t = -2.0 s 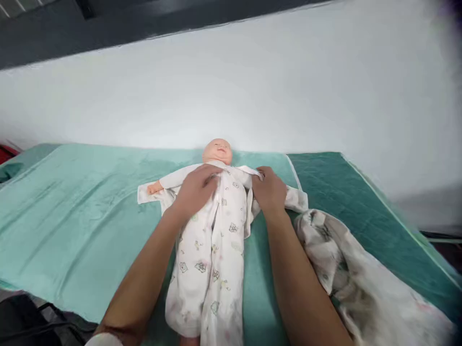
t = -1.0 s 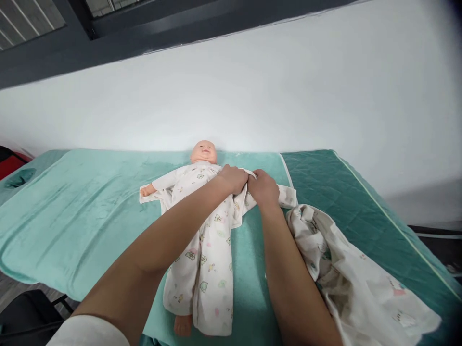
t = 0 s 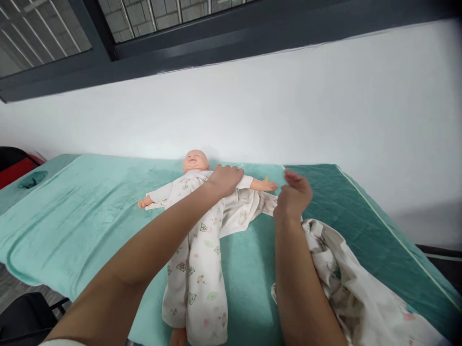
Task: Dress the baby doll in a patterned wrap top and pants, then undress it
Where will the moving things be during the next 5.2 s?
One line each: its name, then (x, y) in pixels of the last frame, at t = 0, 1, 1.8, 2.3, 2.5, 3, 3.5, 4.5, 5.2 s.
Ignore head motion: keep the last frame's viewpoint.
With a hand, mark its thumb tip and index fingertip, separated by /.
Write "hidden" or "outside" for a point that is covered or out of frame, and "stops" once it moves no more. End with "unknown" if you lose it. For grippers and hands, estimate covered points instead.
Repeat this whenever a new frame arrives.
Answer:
baby doll with white cloth body: (192, 192) (198, 199) stops
animal-print baby pants: (196, 255) (177, 243) (180, 242) (177, 245) (176, 249) (177, 262) (179, 281) (179, 264) (183, 274)
left hand: (231, 182)/(238, 177) (197, 192)/(190, 195) (195, 191)/(185, 201) (191, 189)/(183, 200) (189, 188)/(183, 200) (187, 190)/(180, 202) (177, 233)/(176, 241) (184, 201)/(183, 206) (188, 247)/(182, 244)

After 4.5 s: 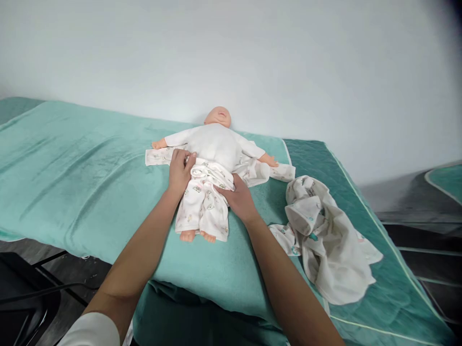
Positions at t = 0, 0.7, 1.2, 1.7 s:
animal-print baby pants: (204, 199) (207, 203) (205, 213) (197, 241)
left hand: (194, 154)/(191, 160) (199, 196)/(191, 195) (194, 198)/(190, 197) (187, 243)/(181, 240)
right hand: (214, 185)/(222, 182) (220, 185)/(227, 192) (198, 244)/(213, 214) (206, 246)/(216, 232)

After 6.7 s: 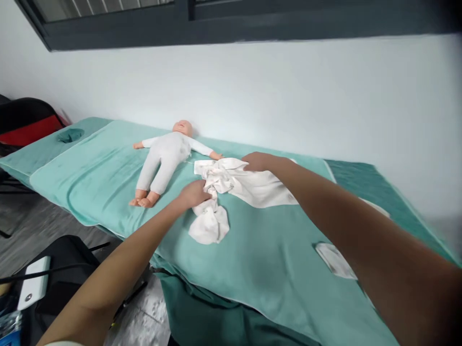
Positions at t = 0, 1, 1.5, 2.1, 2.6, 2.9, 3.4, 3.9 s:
animal-print baby pants: (211, 207) (276, 196) (178, 218) (26, 267) (27, 313) (29, 315) (4, 322) outside
animal-print wrap top: (254, 185) (216, 207) (180, 228) (34, 278) (23, 332) (26, 332) (22, 330) (6, 334)
left hand: (215, 196)/(211, 192) (269, 182)/(271, 159) (170, 209)/(170, 184) (21, 273)/(11, 264) (74, 285)/(44, 291) (72, 285)/(45, 291) outside outside

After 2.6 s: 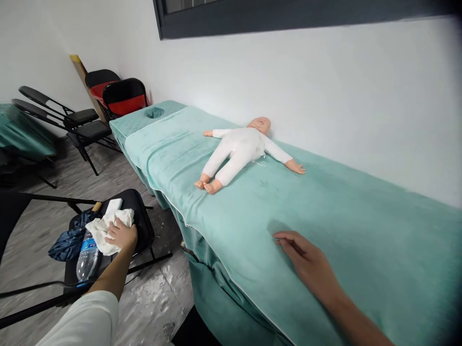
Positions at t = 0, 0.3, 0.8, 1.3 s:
animal-print baby pants: (108, 228) (108, 230) (97, 227) (90, 226)
left hand: (134, 224)/(118, 219) (133, 224)/(118, 219) (93, 231)/(84, 225) (88, 230)/(83, 219)
right hand: (280, 239)/(274, 238) (281, 241)/(275, 240) (281, 245)/(273, 243) (281, 249)/(272, 247)

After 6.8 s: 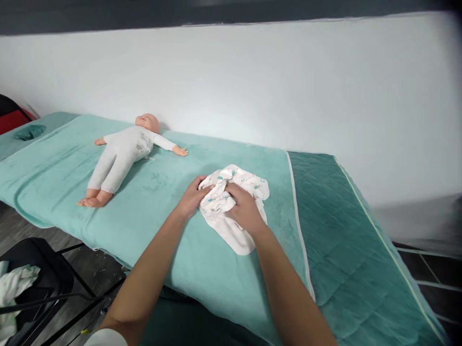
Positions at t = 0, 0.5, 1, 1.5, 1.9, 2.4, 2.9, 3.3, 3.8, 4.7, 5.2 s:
white wrap top with teal print: (232, 219) (222, 210) (219, 205) (218, 207) (216, 206) (218, 205) (223, 224) (216, 220) (236, 206) (219, 208) (222, 196)
white pants with teal print: (225, 187) (258, 189) (291, 191) (260, 202) (268, 228) (331, 240) (346, 262) stops
left hand: (215, 185)/(213, 180) (193, 173)/(194, 174) (190, 173)/(191, 170) (194, 174)/(194, 169) (194, 174)/(194, 169) (194, 175)/(193, 169) (230, 202)/(236, 201) (187, 168)/(203, 162) (155, 165)/(170, 151) (209, 193)/(210, 184) (214, 174)/(210, 160)

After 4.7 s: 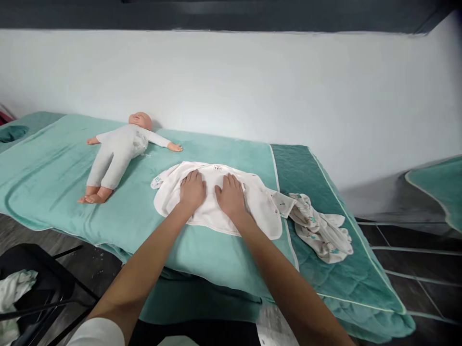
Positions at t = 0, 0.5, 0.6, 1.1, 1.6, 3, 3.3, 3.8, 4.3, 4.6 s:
white wrap top with teal print: (215, 197) (217, 187) (216, 183) (217, 184) (215, 182) (220, 182) stops
left hand: (205, 184)/(206, 177) (208, 167)/(204, 155) (208, 164)/(204, 154) (208, 162)/(201, 155) (206, 169)/(198, 161) unknown
right hand: (218, 188)/(224, 178) (222, 171)/(229, 159) (222, 167)/(229, 157) (220, 165)/(227, 156) (218, 172)/(226, 162) (197, 175)/(204, 165) (196, 176)/(203, 166) (194, 179)/(200, 167) (263, 168)/(264, 167) (269, 176)/(274, 183)

